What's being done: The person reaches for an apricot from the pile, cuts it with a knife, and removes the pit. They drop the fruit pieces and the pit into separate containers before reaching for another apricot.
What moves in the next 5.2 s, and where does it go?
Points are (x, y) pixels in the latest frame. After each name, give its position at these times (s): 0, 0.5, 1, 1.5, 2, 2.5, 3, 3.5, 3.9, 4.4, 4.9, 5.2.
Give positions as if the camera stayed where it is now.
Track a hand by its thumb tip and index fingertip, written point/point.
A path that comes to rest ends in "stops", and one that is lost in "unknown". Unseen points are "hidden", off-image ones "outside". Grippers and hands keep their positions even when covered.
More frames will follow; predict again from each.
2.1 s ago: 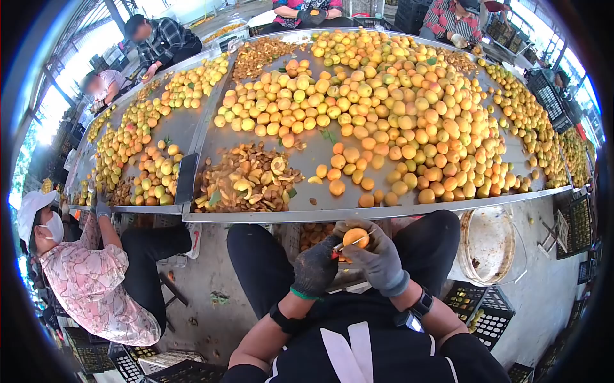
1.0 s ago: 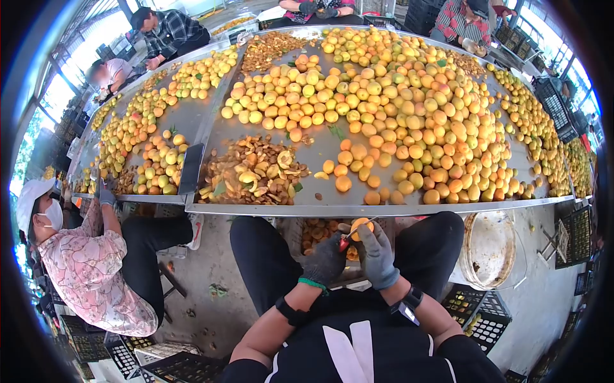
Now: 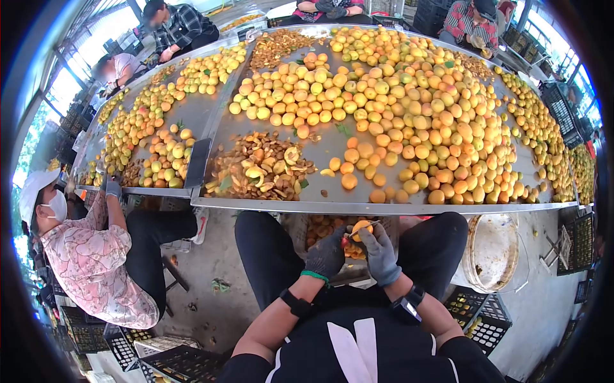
red-handled curved knife: (348, 237) (339, 230) (328, 230) (314, 216) (293, 207) (295, 212) (291, 215) (294, 217) (296, 215) (305, 216) (296, 222) (296, 222)
orange apricot: (363, 231) (355, 240) (365, 244) (342, 283) (351, 261) (351, 260) (347, 264) stops
left hand: (342, 242)/(344, 227) (336, 244)/(337, 227) (337, 249)/(334, 239) (340, 233)/(343, 229) (313, 203)/(323, 201) (315, 209)/(330, 218) (310, 209)/(323, 219) (314, 212)/(323, 222) (319, 211)/(323, 223) (328, 214)/(336, 228) (320, 217)/(330, 231) (320, 217)/(329, 232)
right hand: (363, 231)/(359, 224) (360, 240)/(349, 226) (373, 235)/(359, 229) (340, 272)/(323, 282) (354, 253)/(340, 250) (345, 266)/(340, 251) (346, 265)/(338, 256) (343, 264)/(336, 259) (340, 264)/(335, 256) (343, 269)/(336, 260) stops

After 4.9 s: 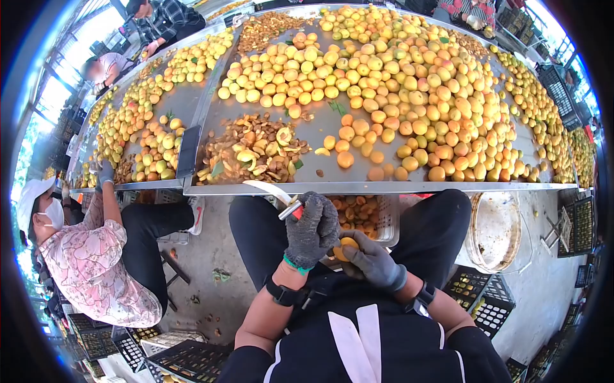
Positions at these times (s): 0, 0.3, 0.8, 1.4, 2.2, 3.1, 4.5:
red-handled curved knife: (290, 204) (290, 205) (301, 202) (303, 197) (299, 189) (293, 180) (244, 169)
orange apricot: (345, 249) (344, 250) (345, 256) (344, 251) (346, 242) (341, 226) (310, 215)
left hand: (315, 197)/(326, 212) (315, 198)/(325, 213) (328, 203)/(332, 214) (318, 185)/(320, 196) (306, 175)/(315, 187) (292, 164)/(304, 172) (198, 154)/(210, 158)
right hand: (346, 247)/(337, 241) (344, 249)/(336, 240) (343, 255)/(337, 251) (346, 243)/(334, 244) (351, 234)/(337, 232) (347, 213)/(333, 217) (304, 216)/(301, 207)

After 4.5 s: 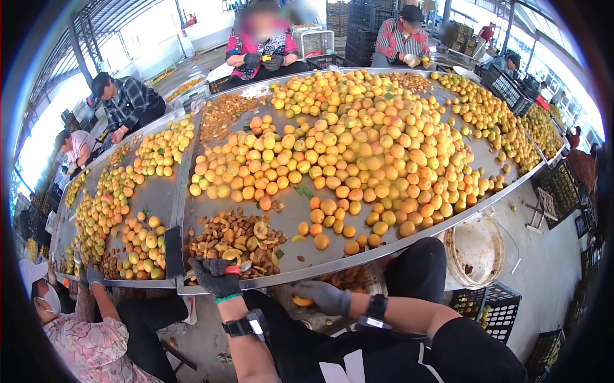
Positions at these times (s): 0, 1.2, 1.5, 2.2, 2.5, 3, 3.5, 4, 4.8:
red-handled curved knife: (233, 269) hidden hidden (332, 288) (346, 302) (344, 308) (339, 305) (335, 299) (333, 292)
yellow apricot: (354, 208) (367, 231) (371, 243) (380, 270) (382, 281) (378, 291) (372, 289) (360, 286) (351, 280)
left hand: (187, 260)/(200, 264) (295, 284)/(300, 287) (341, 292)/(331, 286) (340, 301)/(339, 297) (353, 314)/(344, 298) (355, 318)/(343, 297) (334, 315)/(330, 299) (334, 308)/(328, 299) (335, 298)/(326, 289)
right hand: (297, 302)/(293, 295) (370, 227)/(360, 218) (333, 285)/(329, 279) (382, 267)/(371, 256) (375, 291)/(368, 270) (375, 304)/(363, 284) (370, 296)/(358, 285) (354, 290)/(347, 282) (350, 277)/(345, 271)

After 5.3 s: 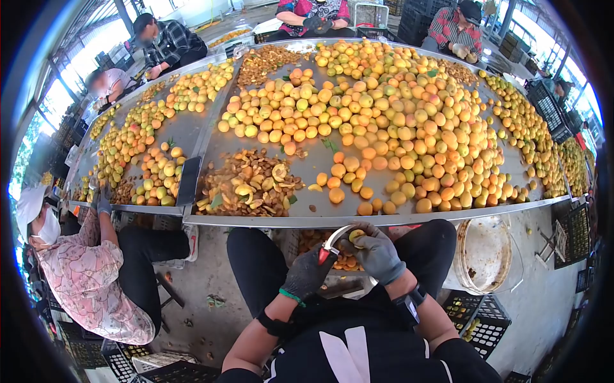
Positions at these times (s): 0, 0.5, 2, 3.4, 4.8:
red-handled curved knife: (327, 247) (317, 240) (328, 257) (298, 240) (299, 226)
yellow apricot: (357, 237) (352, 243) (338, 254) (350, 252) (327, 242)
left hand: (336, 257)/(327, 248) (333, 253)/(327, 247) (314, 261)/(317, 252) (321, 249)/(322, 249) (316, 232)/(317, 224)
right hand: (357, 239)/(350, 230) (352, 241)/(344, 235) (346, 256)/(336, 247) (353, 254)/(346, 242) (328, 238)/(320, 228)

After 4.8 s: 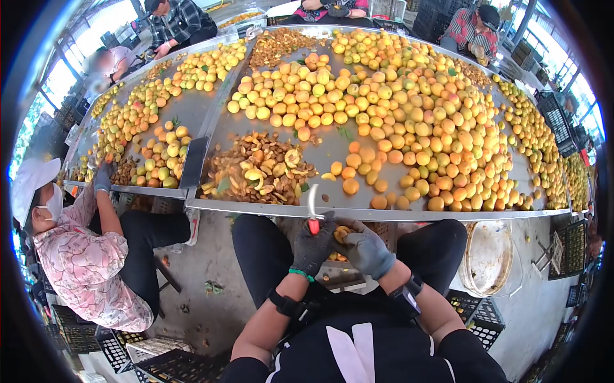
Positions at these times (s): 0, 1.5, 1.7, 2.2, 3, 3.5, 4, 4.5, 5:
red-handled curved knife: (313, 216) (303, 222) (333, 232) (353, 252) (354, 243) (356, 237) (353, 235) stops
orange apricot: (350, 187) (355, 192) (366, 231) (378, 239) (375, 233) (371, 229) (365, 228) stops
left hand: (331, 224)/(331, 216) (320, 234)/(321, 227) (344, 247)/(334, 236) (357, 266)/(346, 244) (347, 256)/(344, 249) (352, 249)/(347, 239) (344, 248)/(343, 237) (341, 244)/(343, 232) (341, 244)/(341, 234)
right hand: (343, 231)/(336, 220) (353, 195)/(355, 185) (371, 222)/(359, 222) (383, 242)/(371, 232) (375, 233)/(368, 224) (378, 226)/(365, 217) (378, 221)/(360, 218) (372, 224)/(358, 220) (371, 226)/(357, 222)

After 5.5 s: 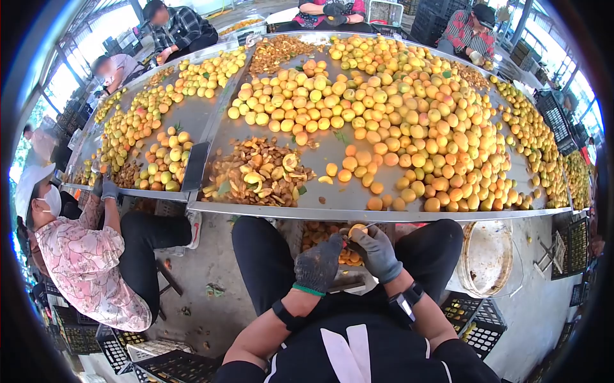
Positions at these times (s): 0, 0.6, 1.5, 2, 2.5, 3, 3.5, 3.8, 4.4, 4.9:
red-handled curved knife: (345, 239) (349, 242) (338, 225) (322, 212) (308, 214) (307, 213) (304, 219) (306, 220) (332, 218) (326, 223)
orange apricot: (358, 232) (361, 234) (358, 245) (364, 252) (350, 259) (351, 263) (349, 262) (348, 264) (343, 275) (345, 267)
left hand: (335, 247)/(336, 240) (338, 251)/(341, 239) (355, 241)/(354, 231) (344, 227)/(344, 221) (340, 224)/(344, 211) (333, 212)/(339, 208) (334, 215)/(337, 211) (334, 217)/(337, 211) (356, 226)/(360, 226) (348, 227)/(352, 226)
right hand: (358, 230)/(350, 224) (361, 240)/(354, 223) (358, 255)/(348, 233) (362, 245)/(352, 242) (338, 265)/(333, 257) (349, 268)/(342, 251) (347, 265)/(342, 252) (346, 265)/(341, 252) (344, 273)/(337, 266) (340, 270)/(336, 266)

